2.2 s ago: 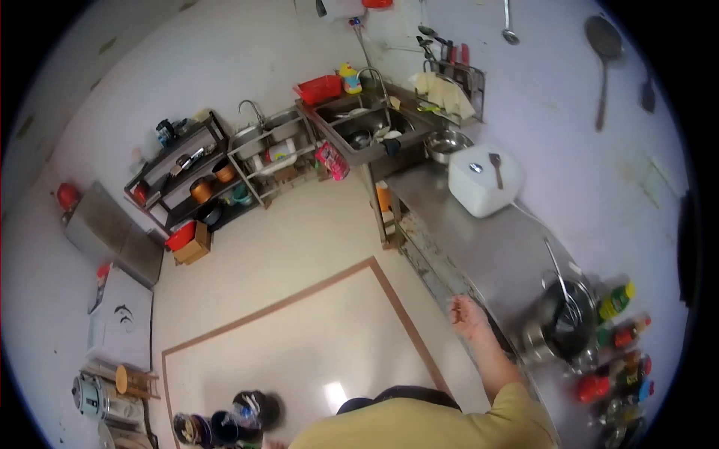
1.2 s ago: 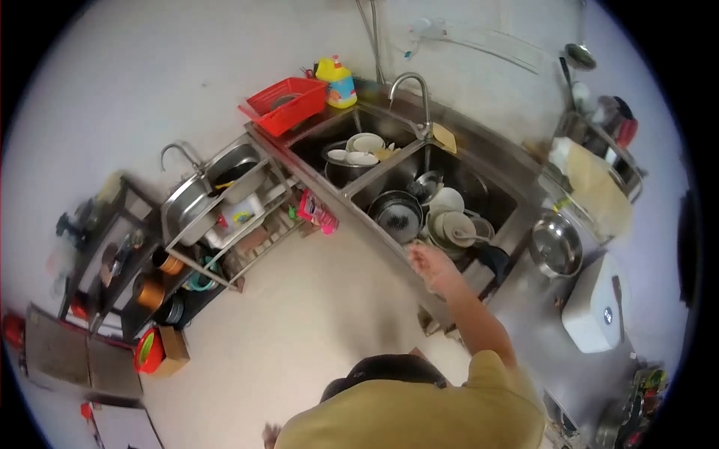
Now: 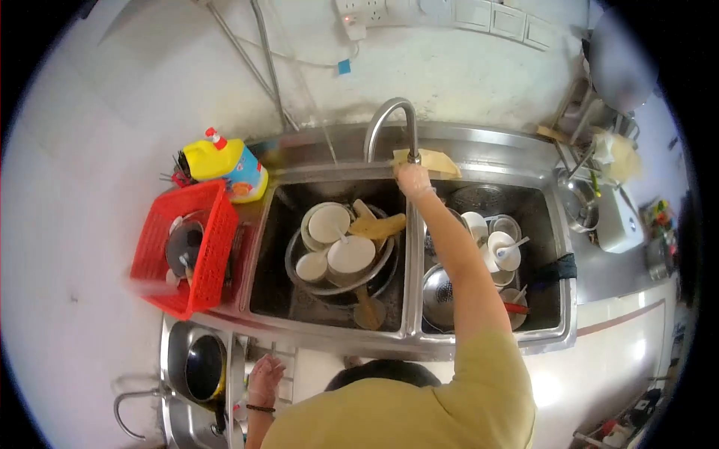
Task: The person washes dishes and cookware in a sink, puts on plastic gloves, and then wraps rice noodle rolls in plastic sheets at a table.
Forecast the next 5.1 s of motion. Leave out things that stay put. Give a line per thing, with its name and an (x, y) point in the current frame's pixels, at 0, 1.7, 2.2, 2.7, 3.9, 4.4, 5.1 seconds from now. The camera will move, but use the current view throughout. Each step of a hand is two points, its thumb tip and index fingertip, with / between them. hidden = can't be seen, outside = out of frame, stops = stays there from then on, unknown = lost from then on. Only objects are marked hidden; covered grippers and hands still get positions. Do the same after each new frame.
metal faucet handle: (411, 166) (424, 177) stops
left hand: (263, 362)/(268, 356) (274, 317)/(282, 315) (268, 290)/(284, 285) (383, 214)/(395, 215) (363, 214)/(374, 228) (379, 241)/(370, 218) (379, 262)/(395, 236)
right hand: (402, 174)/(402, 173) (366, 201)/(365, 202) (385, 218)/(372, 223) (434, 280)/(435, 272) (470, 334)/(465, 325) (461, 343)/(456, 335) (445, 345)/(441, 337)

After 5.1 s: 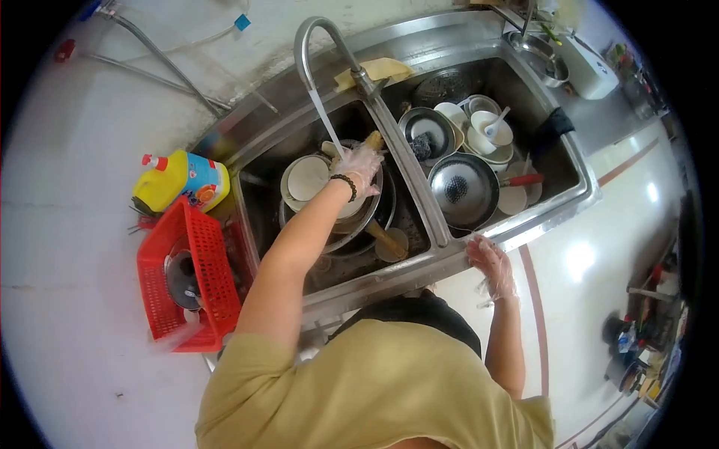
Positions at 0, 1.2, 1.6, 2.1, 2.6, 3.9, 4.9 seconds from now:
left hand: (375, 190)/(378, 157) (304, 157)/(329, 153) (312, 150)/(335, 149) (291, 169)/(330, 158) (265, 189)/(305, 166) (323, 209)/(296, 190) (293, 250)/(287, 230)
right hand: (485, 243)/(475, 237) (377, 215)/(377, 207) (348, 207)/(354, 191) (320, 207)/(327, 203) (306, 246)/(309, 243) (418, 154)/(413, 146) (424, 87)/(389, 97)

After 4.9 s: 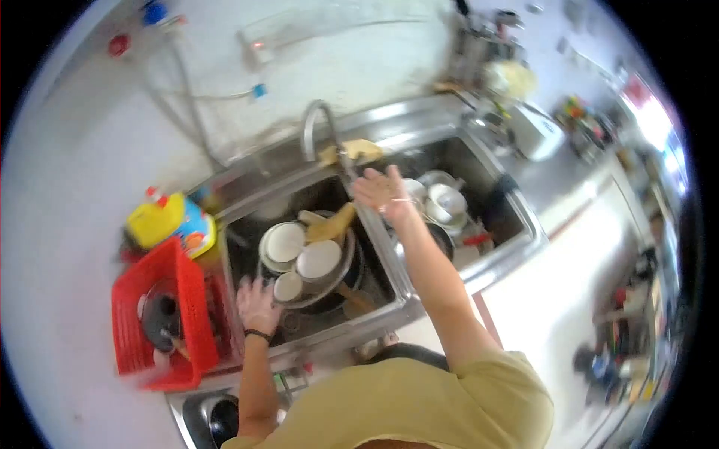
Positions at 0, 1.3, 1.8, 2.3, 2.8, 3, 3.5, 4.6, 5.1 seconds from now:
dark blue towel: hidden (668, 308) (668, 308) (668, 308) (668, 308) (668, 308) (668, 308) (657, 244) (648, 243)
crumpled clear plastic glove: hidden (599, 383) (600, 407) (626, 364) hidden hidden hidden hidden hidden
left hand: (279, 295)/(274, 278) (602, 375)/(597, 372) (627, 321)/(622, 325) (595, 248)/(591, 254) (600, 241)/(596, 244) (609, 216)/(606, 219) (629, 202)/(626, 198) (673, 221)/(674, 226) (670, 221)/(669, 223)
right hand: (393, 165)/(365, 172) (597, 393)/(597, 392) (602, 406)/(601, 408) (624, 373)/(624, 375) (649, 306)/(647, 306) (660, 273)/(659, 273) (665, 295)/(665, 297) (673, 221)/(674, 224) (668, 228)/(667, 224)

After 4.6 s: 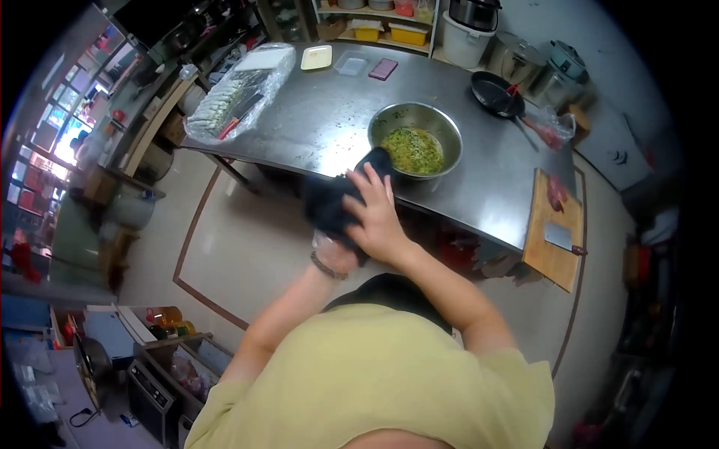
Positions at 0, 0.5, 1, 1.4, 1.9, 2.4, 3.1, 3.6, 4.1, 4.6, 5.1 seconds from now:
dark blue towel: (340, 202) (337, 226) (426, 226) (526, 171) hidden hidden hidden hidden hidden hidden hidden
clear plastic glove: hidden hidden hidden hidden hidden hidden hidden hidden (93, 160) (87, 153) (78, 162)
left hand: (333, 200)/(356, 188) (311, 202)/(325, 212) (336, 195)/(328, 199) (272, 277)/(255, 280) (145, 238)/(167, 228) (108, 224)/(119, 223) (79, 204)/(86, 206) (76, 200)/(79, 209) (64, 213)/(70, 217) (68, 211)/(72, 211) (68, 172)/(77, 167)
right hand: (356, 216)/(361, 201) (333, 199)/(315, 206) (432, 182)/(416, 185) (523, 146)/(527, 141) (179, 235)/(168, 222) (122, 213)/(123, 212) (88, 196)/(87, 193) (78, 195)/(79, 194) (92, 161)/(94, 161) (86, 148)/(88, 148) (76, 150)/(77, 153)

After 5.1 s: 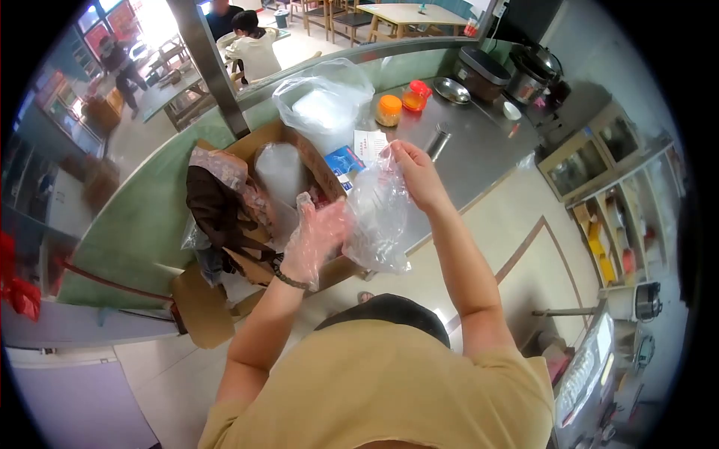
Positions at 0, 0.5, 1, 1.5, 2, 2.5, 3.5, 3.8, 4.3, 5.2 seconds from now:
clear plastic glove: (377, 216) (345, 211) (330, 202) (393, 234) (469, 300) (526, 412) outside outside outside outside
left hand: (300, 207)/(340, 204) (321, 233)/(328, 231) (289, 216)/(333, 208) (365, 232)/(385, 236) (475, 308)/(476, 305) (529, 418)/(526, 413) outside outside outside outside
right hand: (393, 146)/(383, 154) (392, 173)/(390, 171) (341, 225)/(344, 216) (406, 230)/(410, 231) (485, 317)/(481, 318) (528, 423)/(524, 422) outside outside outside outside

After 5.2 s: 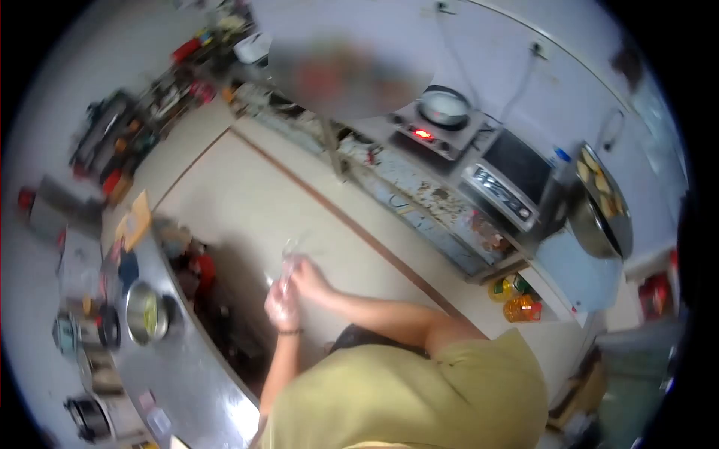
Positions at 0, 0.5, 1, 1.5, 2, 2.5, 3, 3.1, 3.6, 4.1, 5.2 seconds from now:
clear plastic glove: (292, 260) (197, 274) (163, 292) (166, 295) (163, 284) (163, 301) (131, 294) (127, 291) (133, 272) (126, 263) (137, 271)
left hand: (284, 282)/(287, 282) (201, 285)/(206, 283) (172, 292)/(179, 292) (173, 291)/(180, 293) (167, 320)/(173, 310) (155, 360)/(160, 352) (155, 295)/(142, 300) (149, 291)/(136, 293) (156, 277)/(159, 278) (143, 270)/(128, 267) (154, 270)/(151, 268)
right hand: (289, 270)/(287, 268) (189, 271)/(191, 271) (153, 281)/(163, 301) (155, 286)/(166, 307) (148, 263)/(145, 296) (149, 271)/(148, 303) (127, 265)/(123, 294) (123, 264)/(120, 290) (126, 253)/(121, 262) (130, 233)/(120, 258) (129, 253)/(127, 262)

